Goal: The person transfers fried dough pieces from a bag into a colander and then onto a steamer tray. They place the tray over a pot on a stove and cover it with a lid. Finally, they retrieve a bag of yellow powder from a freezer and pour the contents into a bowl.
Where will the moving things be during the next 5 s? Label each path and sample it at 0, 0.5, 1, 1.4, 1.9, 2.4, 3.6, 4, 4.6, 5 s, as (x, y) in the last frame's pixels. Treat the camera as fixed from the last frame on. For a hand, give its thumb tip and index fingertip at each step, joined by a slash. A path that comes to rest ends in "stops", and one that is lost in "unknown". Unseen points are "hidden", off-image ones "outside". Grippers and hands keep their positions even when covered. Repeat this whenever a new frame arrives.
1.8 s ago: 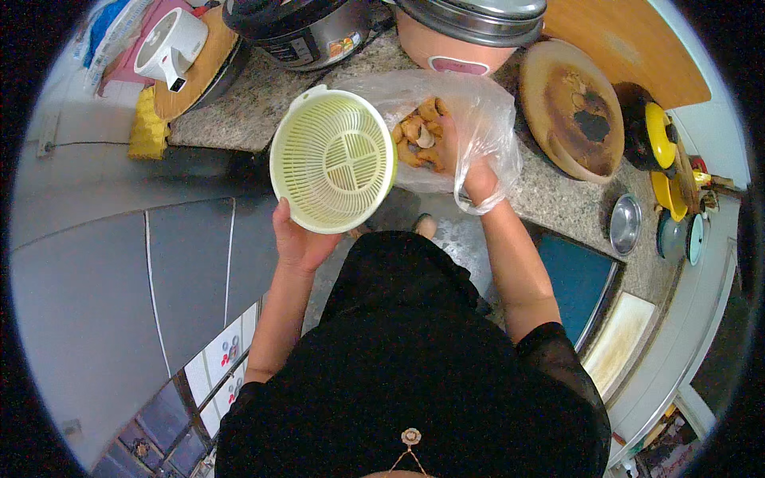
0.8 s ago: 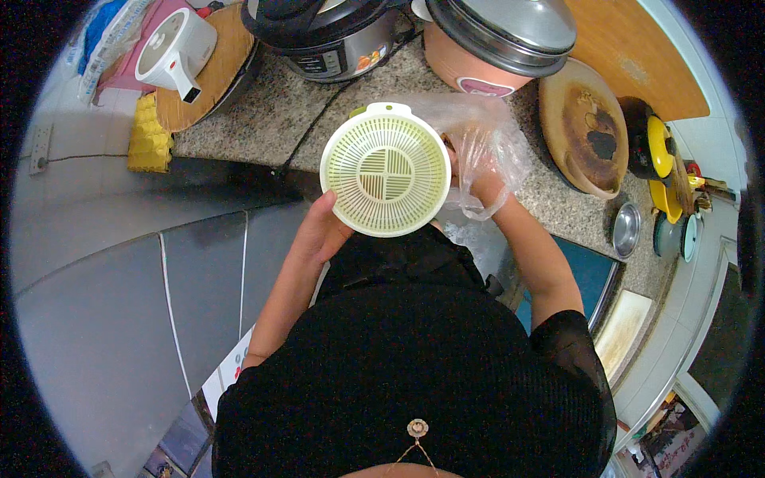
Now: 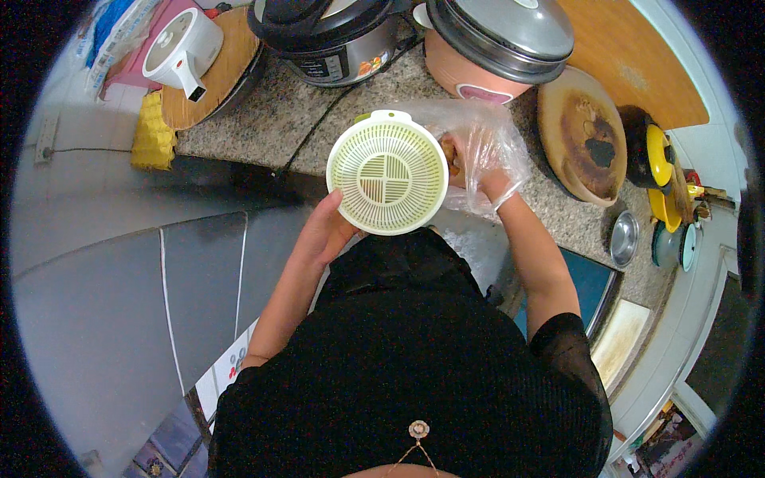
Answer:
pale green plastic colander: (387, 174) (393, 168) (390, 164) (376, 168) (361, 170) (345, 174) (360, 169) (362, 169) (371, 166) (370, 165)
clear plastic bag of fried dough: (478, 149) (493, 155) (493, 155) (488, 156) (470, 155) (463, 153) (468, 149) (468, 148) (474, 156) (479, 156)
handful of fried dough pieces: (452, 155) (470, 164) (377, 177) (374, 175) (372, 176) (355, 178) (350, 176) (352, 177) (349, 179) (364, 177)
handful of fried dough pieces: hidden hidden (458, 159) (458, 159) (439, 156) (427, 159) (427, 142) (425, 154) (424, 167) (342, 171)
left hand: (337, 190)/(364, 177) (355, 182)/(374, 172) (371, 183)/(382, 168) (340, 189)/(356, 176) (320, 195)/(342, 178) (307, 200)/(326, 184) (324, 192)/(341, 179) (326, 192)/(341, 180) (337, 189)/(350, 177) (343, 188)/(354, 176)
right hand: (447, 170)/(451, 143) (473, 150)/(468, 133) (404, 175)/(405, 146) (502, 155)/(508, 156) (437, 159)/(450, 127) (433, 153)/(431, 134) (436, 159)/(431, 134) (444, 160)/(438, 130) (450, 161)/(453, 130) (402, 153)/(396, 142)

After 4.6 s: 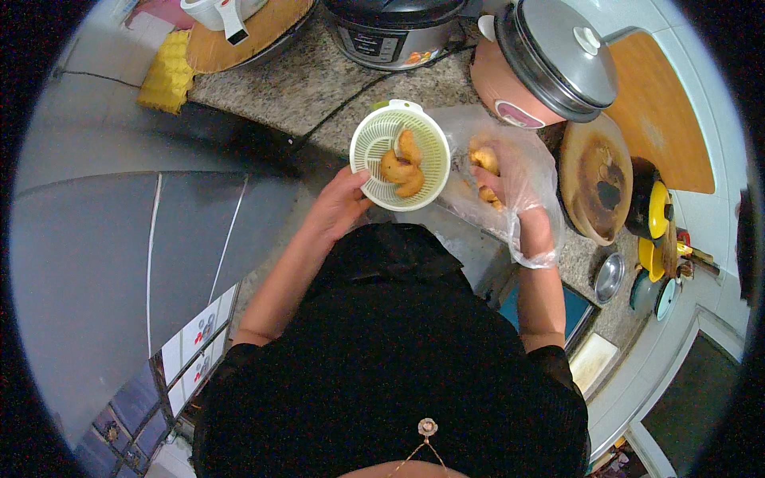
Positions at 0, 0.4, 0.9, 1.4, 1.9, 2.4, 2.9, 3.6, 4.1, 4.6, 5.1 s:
pale green plastic colander: (400, 157) (397, 155) (364, 160) (361, 159) (368, 157) (379, 160) (386, 159) (349, 144) (370, 118) (381, 113) (381, 113)
clear plastic bag of fried dough: (502, 171) (510, 172) (481, 163) (479, 163) (494, 177) (491, 175) (496, 175) (498, 171) (512, 173) (507, 170) (540, 184)
handful of fried dough pieces: (403, 165) (410, 167) (381, 167) (379, 166) (386, 165) (395, 170) (400, 167) hidden hidden hidden hidden
handful of fried dough pieces: (485, 173) (384, 155) (356, 156) (354, 155) (360, 151) (365, 151) (363, 153) hidden hidden hidden hidden
handful of fried dough pieces: hidden hidden hidden hidden (497, 190) (488, 181) (465, 166) (348, 153) (371, 125) (378, 120) (378, 120)
left hand: (363, 172)/(375, 162) (366, 171)/(377, 162) (333, 180)/(344, 166) (330, 180)/(342, 168) (336, 178)/(347, 164) (344, 179)/(359, 165) (355, 180)/(368, 164) (323, 166)/(332, 153) (346, 135)/(348, 132) (442, 166)/(433, 154) (447, 138)/(457, 116)
right hand: (475, 169)/(485, 141) (439, 152)/(432, 139) (460, 187)/(452, 170) (450, 181)/(442, 172) (498, 161)/(502, 153) (481, 188)/(487, 180) (458, 151)/(462, 147) (550, 147)/(551, 128) (572, 207)/(600, 169) (578, 221)/(608, 182) (635, 261)/(650, 234)

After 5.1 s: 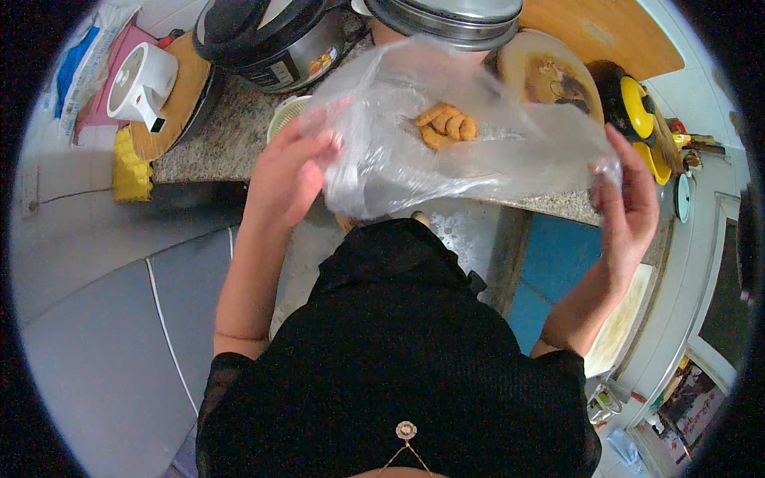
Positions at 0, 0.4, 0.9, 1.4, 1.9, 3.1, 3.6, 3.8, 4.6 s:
clear plastic bag of fried dough: (448, 134) (444, 150) (507, 118) (512, 129) (507, 97) (521, 447) (508, 461) (499, 473) outside
left hand: (330, 137)/(342, 108) (347, 154)/(362, 116) (484, 176)/(489, 128) (463, 174)/(405, 94) (492, 116)/(503, 107) (490, 470)/outside (515, 467)/(507, 464) outside outside
right hand: (609, 171)/(614, 132) (591, 180)/(604, 143) (602, 116)/(602, 101) (596, 88)/(584, 64) (665, 115)/(633, 71) (488, 457)/(495, 452) (505, 477)/(506, 476) outside outside

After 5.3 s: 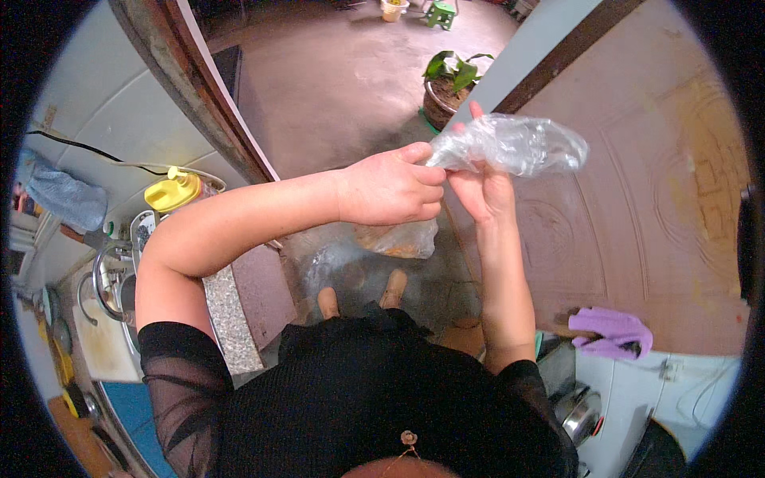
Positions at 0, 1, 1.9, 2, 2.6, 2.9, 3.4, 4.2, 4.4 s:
clear plastic bag of fried dough: (448, 161) (361, 61) (298, 29) (287, 34) (258, 58) (270, 59) (290, 25) (243, 31) (233, 33)
dark gray chest freezer lid: hidden (201, 81) (201, 81) (201, 81) (201, 81) (201, 81) (201, 81) (191, 78) (191, 66)
left hand: (412, 215)/(413, 209) (351, 66)/(346, 67) (299, 38)/(301, 38) (293, 38)/(293, 37) (273, 46)/(274, 45) (281, 51)/(280, 52) (295, 28)/(290, 28) (250, 57)/(250, 62) (241, 53)/(244, 56)
right hand: (484, 147)/(471, 119) (362, 45)/(362, 35) (315, 28)/(308, 20) (305, 31)/(300, 25) (275, 52)/(268, 50) (285, 54)/(278, 52) (300, 24)/(290, 19) (247, 25)/(239, 26) (234, 28)/(227, 30)

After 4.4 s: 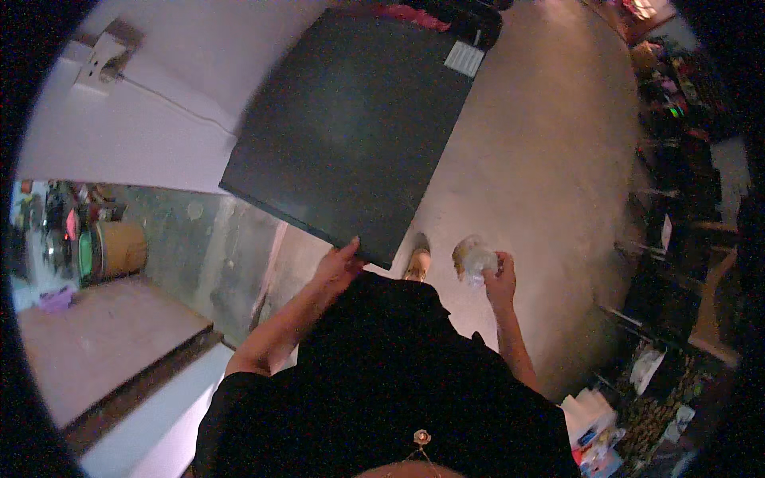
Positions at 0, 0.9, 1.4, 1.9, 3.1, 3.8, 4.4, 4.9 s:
clear plastic bag of fried dough: (476, 259) (374, 167) (390, 150) hidden hidden hidden hidden hidden
dark gray chest freezer lid: (353, 134) (237, 131) (173, 110) (243, 54) (342, 139) (362, 161) stops
left hand: (356, 242)/(359, 244) (154, 269)/(164, 259) (105, 314)/(111, 316) (132, 280)/(143, 278) (311, 264)/(309, 270) (357, 347)/(344, 342) (402, 465)/(410, 465) (295, 472)/(293, 463)
right hand: (487, 269)/(495, 253) (374, 161)/(376, 156) (394, 146)/(393, 145) (362, 195)/(354, 196) (402, 247)/(380, 218) (478, 325)/(473, 313) (427, 451)/(425, 446) (280, 461)/(260, 451)

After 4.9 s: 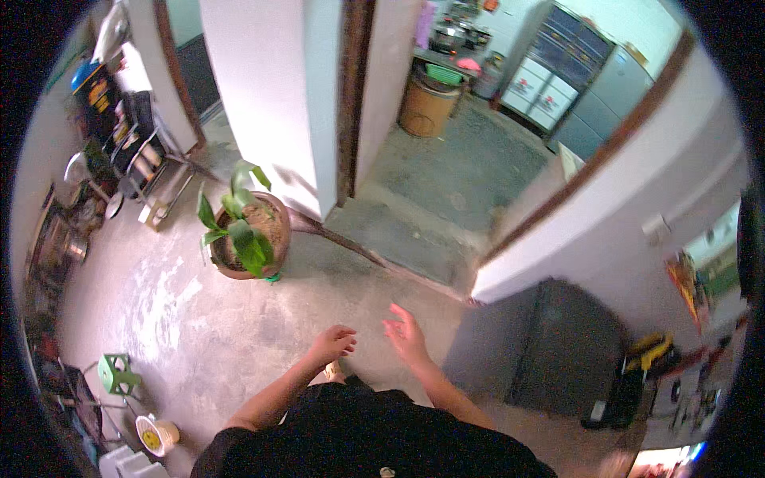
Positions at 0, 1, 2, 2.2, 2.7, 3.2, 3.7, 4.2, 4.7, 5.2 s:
left hand: (351, 337)/(353, 333) (384, 187)/(385, 188) (469, 101)/(469, 103) (492, 93)/(492, 95) (518, 73)/(527, 82) (517, 70)/(519, 75) (498, 67)/(494, 68) (483, 63)/(479, 56) stops
right hand: (389, 329)/(396, 309) (436, 173)/(434, 165) (507, 202)/(507, 208) (520, 172)/(522, 179) (524, 92)/(525, 91) (543, 162)/(543, 167) (532, 110)/(532, 113) (485, 75)/(482, 78) (473, 76)/(468, 77) (486, 79)/(485, 80)

